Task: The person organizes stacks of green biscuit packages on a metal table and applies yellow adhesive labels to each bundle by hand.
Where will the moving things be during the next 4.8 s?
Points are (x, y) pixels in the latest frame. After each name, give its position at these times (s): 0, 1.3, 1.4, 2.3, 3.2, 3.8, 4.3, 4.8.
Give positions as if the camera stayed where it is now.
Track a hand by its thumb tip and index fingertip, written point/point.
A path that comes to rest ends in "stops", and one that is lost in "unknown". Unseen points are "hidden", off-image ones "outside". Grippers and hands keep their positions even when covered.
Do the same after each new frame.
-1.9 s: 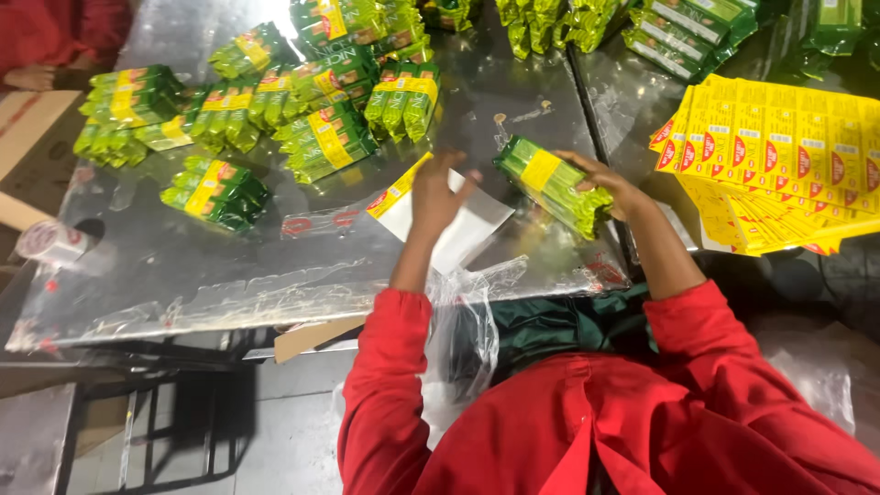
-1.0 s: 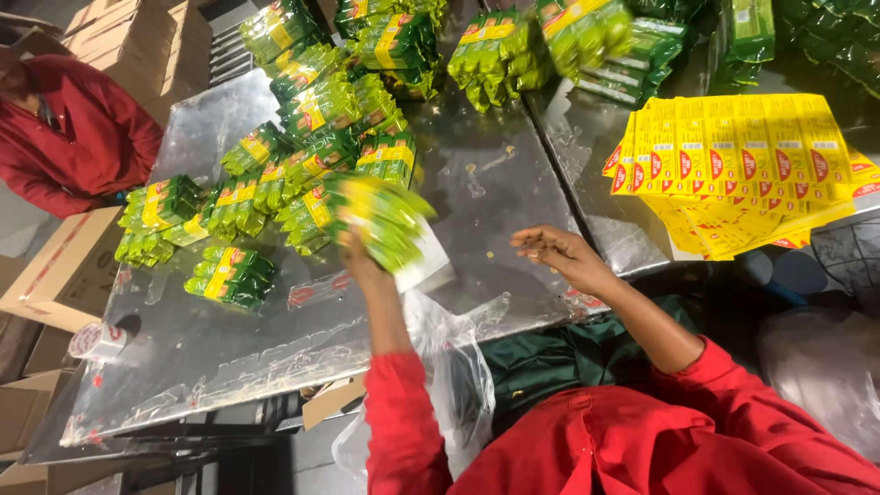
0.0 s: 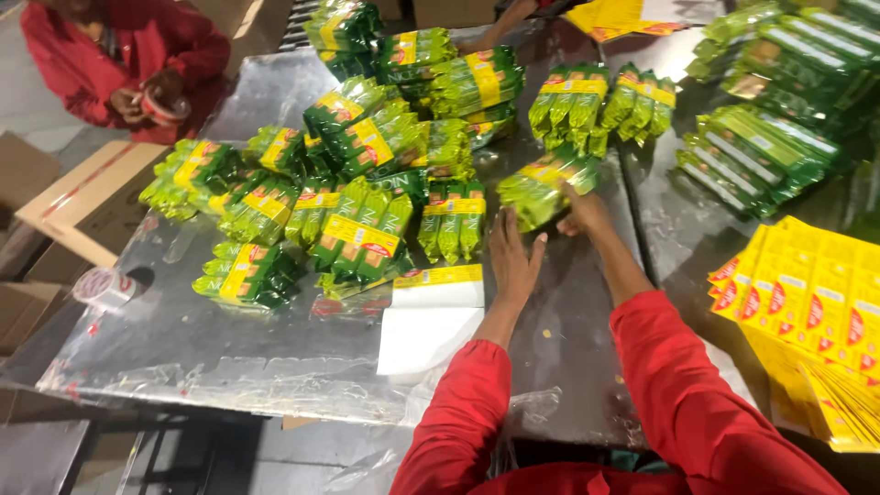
green biscuit bundle with yellow label: (547, 184) (493, 185) stops
stack of green biscuit packs: hidden (788, 145) (763, 155) (551, 238) (559, 215) (556, 223) (553, 222) (533, 213)
stack of green biscuit packs: hidden (737, 174) (737, 174) (756, 156) (636, 258) (611, 297) (574, 301) (546, 250)
left hand: (543, 238)/(510, 207) (595, 284)/(563, 241) (596, 283)/(564, 242) (580, 261)/(548, 221) (545, 240)/(541, 220) (534, 236)/(537, 225) (530, 237)/(533, 226) (544, 267)/(521, 234)
right hand: (562, 182)/(566, 200) (655, 123)/(678, 88) (732, 152)/(768, 115) (706, 190)/(751, 135) (642, 307)/(634, 238) (632, 321)/(627, 264) (610, 325)/(579, 264) (572, 274)/(564, 221)

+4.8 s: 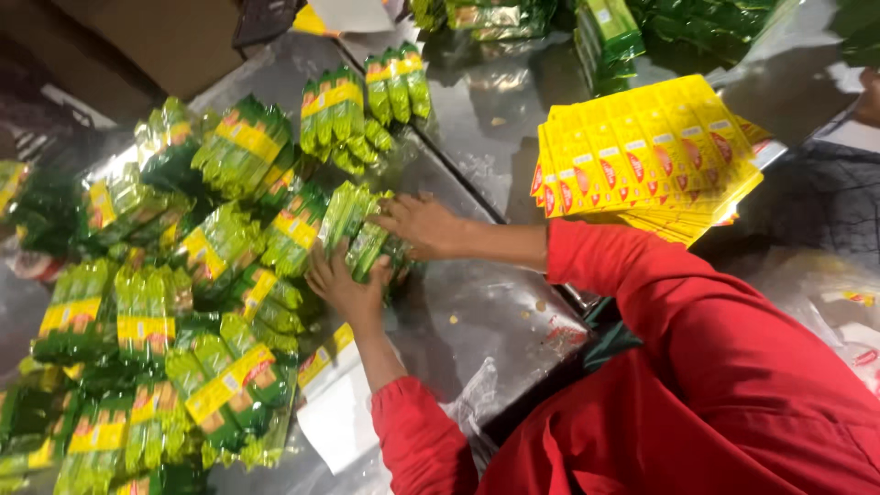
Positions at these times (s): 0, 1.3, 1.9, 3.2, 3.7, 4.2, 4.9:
stack of green biscuit packs: (344, 220) (336, 212) (334, 211) (326, 225) (311, 212) stops
stack of green biscuit packs: (374, 245) (383, 230) (385, 224) (365, 232) (346, 242) (340, 239) (330, 230)
green biscuit bundle with yellow label: hidden (569, 53) (524, 73) (286, 151) stops
stack of green biscuit packs: hidden (619, 20) (619, 20) (418, 206) (401, 218) (397, 245) (391, 225)
stack of green biscuit packs: hidden hidden hidden outside outside outside (485, 128)
stack of green biscuit packs: hidden hidden hidden hidden hidden outside (478, 106)
stack of green biscuit packs: hidden hidden hidden hidden hidden outside (473, 79)
left hand: (384, 258)/(347, 242) (380, 247)/(341, 231) (385, 247)/(345, 230) (365, 255)/(335, 238) (419, 258)/(368, 223) (392, 257)/(352, 241) (409, 236)/(359, 221)
right hand: (411, 250)/(374, 211) (554, 106)/(525, 44) (513, 124)/(524, 50) (412, 241)/(392, 193) (453, 84)/(459, 61) outside (517, 146)/(485, 77)

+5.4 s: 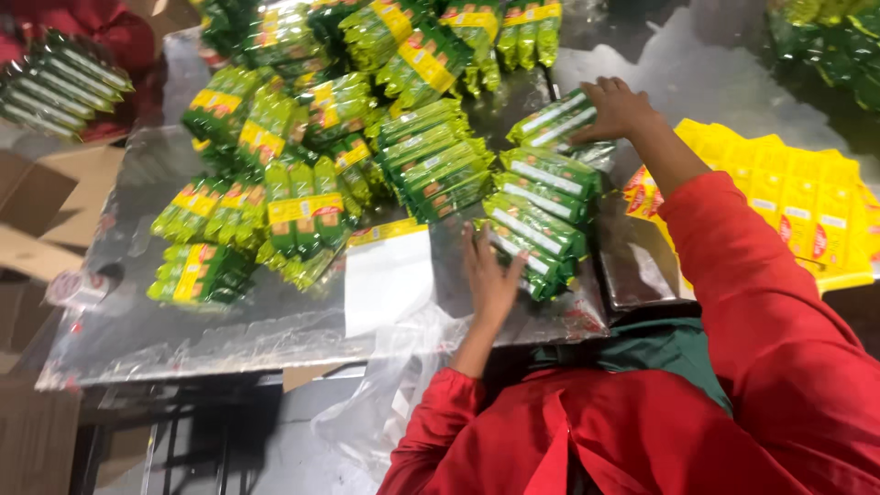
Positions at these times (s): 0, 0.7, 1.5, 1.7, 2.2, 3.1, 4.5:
white label backing sheet: (388, 278) (388, 278) (388, 278) (388, 278) (388, 278) (396, 273) (428, 382)
yellow adhesive label: (385, 231) (385, 231) (385, 231) (385, 231) (394, 231) (409, 231) (413, 323)
stack of green biscuit packs: (417, 121) (417, 121) (413, 129) (423, 124) (465, 117) (464, 151) (464, 151)
stack of green biscuit packs: (428, 151) (428, 151) (422, 156) (428, 152) (473, 144) (476, 174) (476, 174)
stack of green biscuit packs: (443, 184) (443, 184) (427, 189) (432, 183) (475, 173) (477, 211) (477, 211)
stack of green biscuit packs: (529, 254) (478, 300) (526, 279) (512, 256) (498, 242) (526, 295) (526, 295)
stack of green biscuit packs: (543, 203) (503, 250) (499, 255) (487, 232) (486, 223) (492, 261) (492, 261)
stack of green biscuit packs: (557, 124) (522, 210) (472, 219) (463, 206) (478, 193) (483, 240) (483, 240)
left hand: (526, 255)/(484, 224) (470, 291)/(447, 271) (391, 152)/(372, 132) (404, 131)/(384, 102) (455, 129)/(448, 113) (374, 386)/(387, 383) (412, 375)/(409, 362)
right hand: (573, 146)/(584, 83) (529, 245)/(552, 185) (566, 310)/(530, 255) (533, 290)/(517, 239) (508, 280)/(513, 242) (439, 317)/(414, 293) (501, 446)/(474, 413)

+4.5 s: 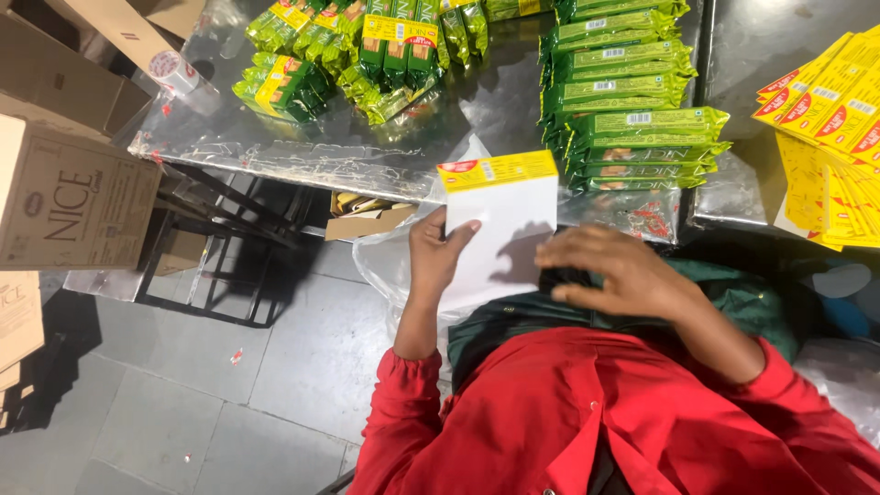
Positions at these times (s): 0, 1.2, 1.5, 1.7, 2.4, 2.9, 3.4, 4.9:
white label backing sheet: (499, 227) (543, 287) (545, 292) (543, 291) (428, 238) hidden hidden hidden
yellow adhesive label: (496, 169) (552, 252) (555, 253) (552, 254) (707, 133) (698, 156) (678, 160) (755, 238)
left hand: (476, 226)/(476, 215) (524, 288)/(531, 255) (526, 279)/(525, 259) (526, 279)/(521, 260) (366, 269)/(379, 244) (403, 318)/(410, 317) (537, 269)/(543, 253) (600, 167)/(625, 117)
right hand: (558, 297)/(541, 261) (544, 267)/(537, 245) (544, 264)/(532, 245) (544, 264)/(531, 244) (786, 141)/(749, 146) (708, 180)/(699, 185) (640, 211)/(639, 207) (734, 204)/(741, 194)

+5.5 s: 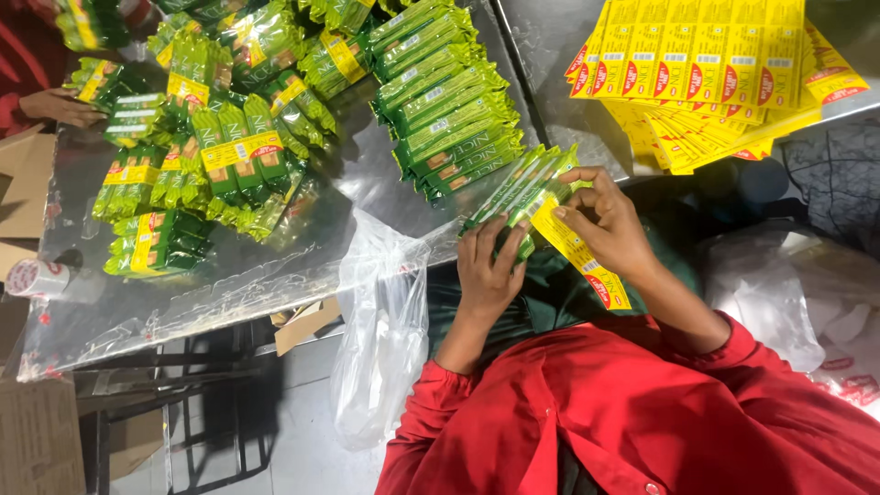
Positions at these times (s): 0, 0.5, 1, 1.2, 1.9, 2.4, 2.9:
yellow adhesive label: (579, 253) (582, 250) (560, 241) (543, 234) (487, 224) (390, 283) (266, 285)
stack of green biscuit packs: (520, 197) (523, 195) (526, 196) (523, 189) (492, 207) (385, 255) (272, 274)
left hand: (519, 257)/(522, 222) (522, 256)/(535, 221) (513, 252)/(522, 205) (501, 242)/(504, 183) (491, 245)/(436, 189) (424, 280)/(373, 264) (300, 298)/(282, 291)
right hand: (559, 214)/(565, 182) (559, 210)/(568, 179) (544, 220)/(570, 166) (548, 229)/(571, 173) (526, 212)/(538, 177) (423, 312)/(410, 235) (431, 281)/(419, 250)

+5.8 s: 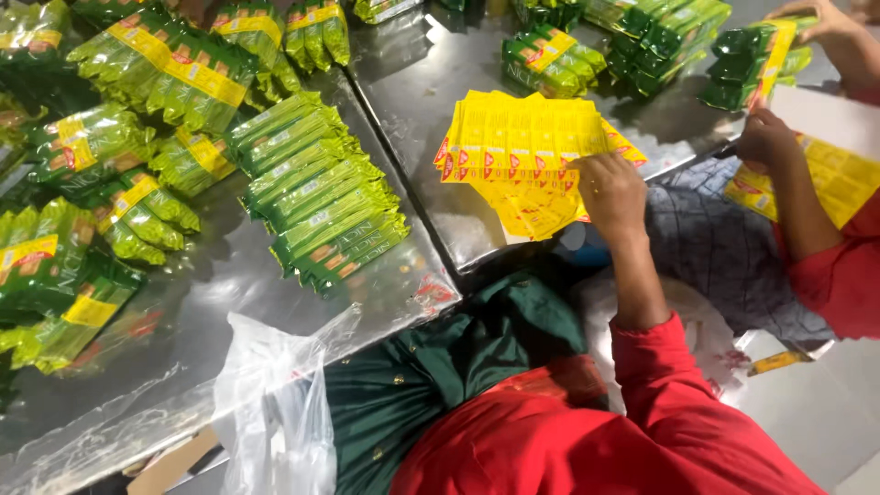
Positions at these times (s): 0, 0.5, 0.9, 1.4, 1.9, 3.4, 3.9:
sheet of yellow labels: (529, 142) (511, 231) (426, 309) (388, 306) (388, 369) (235, 376) (235, 376)
yellow adhesive label: hidden hidden hidden hidden hidden (445, 278) (416, 328)
right hand: (593, 166)/(586, 163) (541, 217)/(546, 224) (450, 330)/(457, 334) (419, 335)/(403, 324) (388, 377)/(377, 356) (455, 299)/(462, 295) (418, 323)/(417, 312)

